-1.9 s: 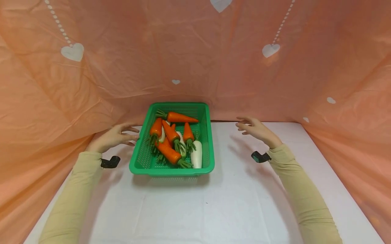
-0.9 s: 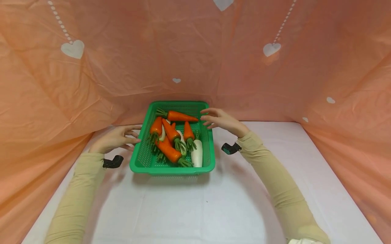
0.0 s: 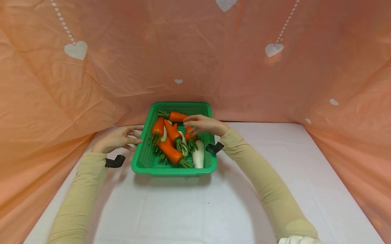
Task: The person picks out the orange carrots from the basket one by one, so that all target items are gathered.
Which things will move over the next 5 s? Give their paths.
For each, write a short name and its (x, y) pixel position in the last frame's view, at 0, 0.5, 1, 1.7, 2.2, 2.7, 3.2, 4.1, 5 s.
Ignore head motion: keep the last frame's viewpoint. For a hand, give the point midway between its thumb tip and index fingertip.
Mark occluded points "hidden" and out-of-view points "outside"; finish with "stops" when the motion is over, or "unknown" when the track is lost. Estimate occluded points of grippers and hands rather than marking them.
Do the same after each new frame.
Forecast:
orange carrot with green top: (173, 134) (173, 134) (173, 134) (171, 131) (171, 131) (177, 129) (201, 118) (235, 137) (233, 140)
right hand: (181, 123) (175, 127) (173, 127) (171, 129) (171, 130) (176, 126) (203, 116) (235, 138) (232, 142)

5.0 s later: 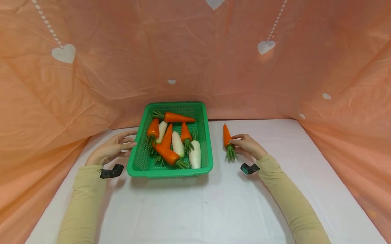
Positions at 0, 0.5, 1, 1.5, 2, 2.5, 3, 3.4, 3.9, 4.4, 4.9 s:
right hand: (228, 141) (231, 143) (231, 127) (216, 110) (190, 113) (172, 128) (163, 139) (161, 144) (160, 147) (161, 152) (163, 153)

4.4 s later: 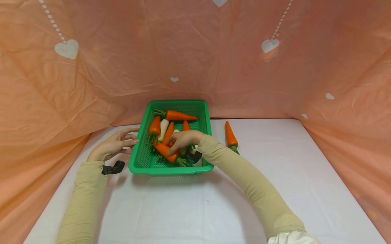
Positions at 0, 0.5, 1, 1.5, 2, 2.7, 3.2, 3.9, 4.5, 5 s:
orange carrot with green top: (168, 153) (167, 153) (168, 152) (172, 150) (180, 138) (215, 123) (239, 128) (246, 139) (244, 139) (242, 139)
right hand: (163, 150) (165, 151) (166, 150) (169, 148) (179, 137) (214, 122) (238, 128) (246, 138) (244, 138) (243, 139)

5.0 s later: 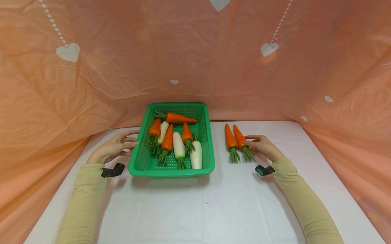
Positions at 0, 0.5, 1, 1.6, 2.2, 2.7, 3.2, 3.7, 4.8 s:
right hand: (242, 141) (242, 141) (243, 128) (209, 115) (186, 121) (178, 126) (178, 123) (180, 124) (181, 131)

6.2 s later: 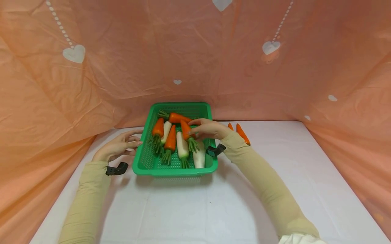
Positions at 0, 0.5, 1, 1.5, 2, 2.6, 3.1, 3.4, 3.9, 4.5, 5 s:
orange carrot with green top: (187, 131) (204, 127) (241, 127) (261, 136) (256, 140) (253, 139) stops
right hand: (185, 128) (204, 125) (241, 125) (262, 136) (257, 141) (255, 141) (255, 141) (256, 141) (259, 141) (258, 141) (258, 128)

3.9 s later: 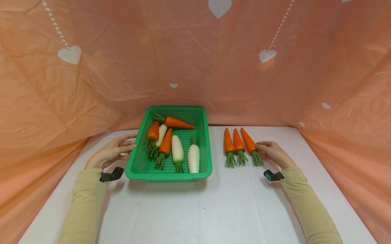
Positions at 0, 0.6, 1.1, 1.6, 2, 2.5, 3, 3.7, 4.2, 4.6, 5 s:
right hand: (253, 146) (252, 146) (253, 133) (225, 116) (192, 119) (168, 128) (159, 130) (154, 131) (152, 133) stops

